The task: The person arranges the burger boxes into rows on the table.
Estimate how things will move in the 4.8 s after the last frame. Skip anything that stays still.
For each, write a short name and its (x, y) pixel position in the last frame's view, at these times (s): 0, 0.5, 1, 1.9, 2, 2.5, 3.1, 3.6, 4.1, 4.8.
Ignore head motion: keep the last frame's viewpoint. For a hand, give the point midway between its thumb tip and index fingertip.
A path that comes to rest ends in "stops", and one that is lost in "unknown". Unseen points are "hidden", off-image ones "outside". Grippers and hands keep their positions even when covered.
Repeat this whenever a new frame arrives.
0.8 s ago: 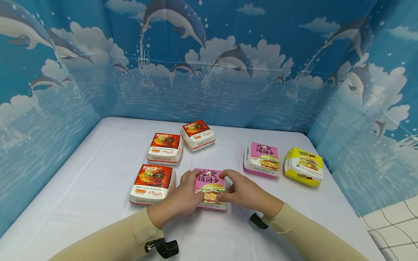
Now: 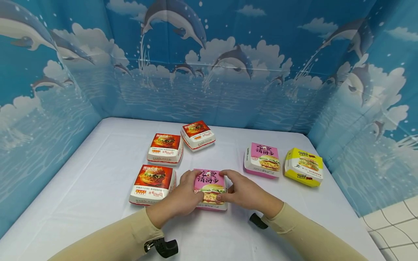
left hand: (208, 182) (208, 182) (208, 181) (211, 168) (211, 165) (205, 145) (200, 133) (196, 129) (196, 132) (199, 136)
right hand: (223, 187) (223, 186) (223, 186) (228, 173) (229, 170) (229, 156) (227, 142) (221, 134) (217, 134) (216, 135)

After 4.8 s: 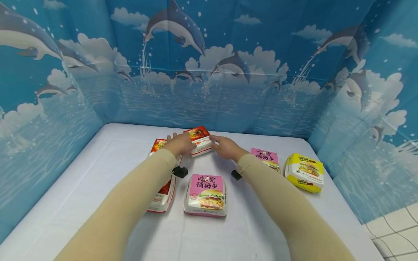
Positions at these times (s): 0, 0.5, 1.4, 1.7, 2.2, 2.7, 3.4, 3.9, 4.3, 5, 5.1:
red and white burger box: (199, 141) (201, 141) (205, 140) (206, 140) (208, 140) (211, 142) (214, 146) (213, 152) (212, 154) stops
left hand: (199, 141) (201, 139) (206, 140) (207, 139) (209, 139) (212, 139) (214, 145) (213, 148) stops
right hand: (216, 140) (216, 138) (220, 138) (221, 138) (223, 138) (226, 139) (229, 145) (228, 150) stops

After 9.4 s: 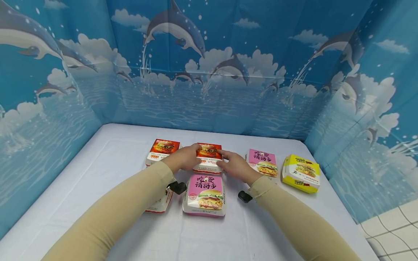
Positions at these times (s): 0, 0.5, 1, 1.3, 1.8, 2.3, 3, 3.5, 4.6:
left hand: (208, 154) (208, 154) (208, 154) (208, 154) (207, 153) (207, 154) (207, 153) (215, 147) (259, 159)
right hand: (223, 155) (223, 155) (222, 155) (222, 155) (223, 155) (222, 156) (225, 154) (235, 152) (272, 161)

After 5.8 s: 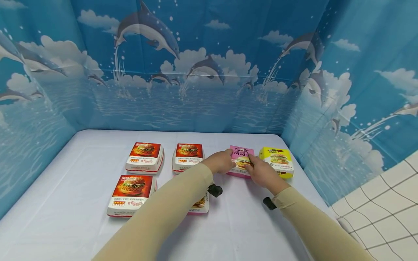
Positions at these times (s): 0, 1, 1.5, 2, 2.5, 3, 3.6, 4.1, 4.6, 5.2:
pink burger box: (241, 161) (240, 161) (234, 158) (229, 159) stops
left hand: (240, 157) (238, 156) (233, 154) (229, 155) (228, 157) stops
right hand: (253, 160) (252, 160) (247, 157) (242, 157) stops

